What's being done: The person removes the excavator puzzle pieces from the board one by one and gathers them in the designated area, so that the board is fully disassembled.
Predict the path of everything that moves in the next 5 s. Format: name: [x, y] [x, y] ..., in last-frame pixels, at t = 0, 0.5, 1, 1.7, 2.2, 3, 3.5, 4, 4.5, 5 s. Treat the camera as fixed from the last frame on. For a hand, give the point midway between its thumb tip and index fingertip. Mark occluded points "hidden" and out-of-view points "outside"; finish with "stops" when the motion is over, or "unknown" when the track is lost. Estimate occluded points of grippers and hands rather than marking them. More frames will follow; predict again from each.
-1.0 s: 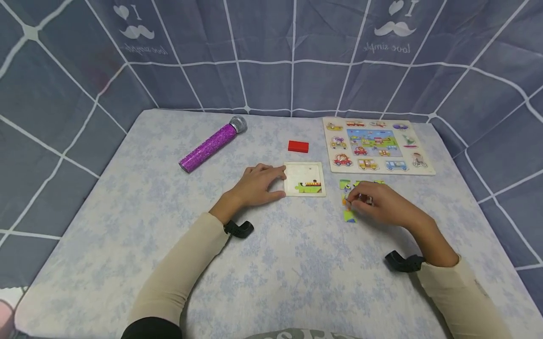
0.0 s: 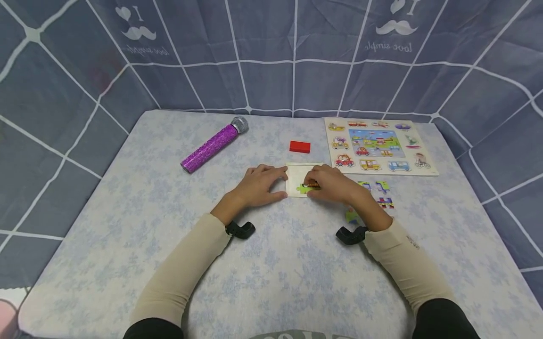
green jigsaw piece with dark top edge: [305, 189] [304, 188] [305, 189] [305, 189] [305, 189] [370, 210] [371, 220] stops
right hand: [304, 192] [305, 191] [306, 189] [308, 189] [308, 189] [373, 210] [374, 221] [375, 221] [364, 210] [313, 190]

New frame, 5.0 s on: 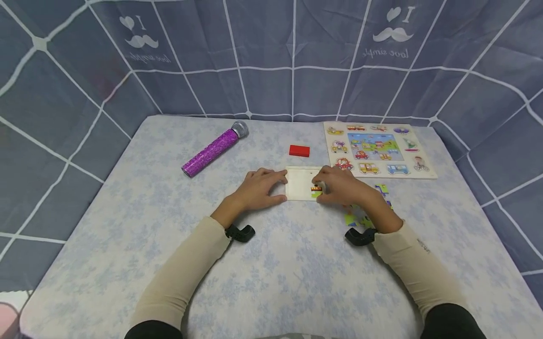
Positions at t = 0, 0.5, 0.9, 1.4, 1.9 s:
green, red and orange corner jigsaw piece: [316, 191] [316, 191] [316, 190] [315, 190] [348, 180]
right hand: [312, 192] [313, 194] [313, 194] [312, 192] [345, 182]

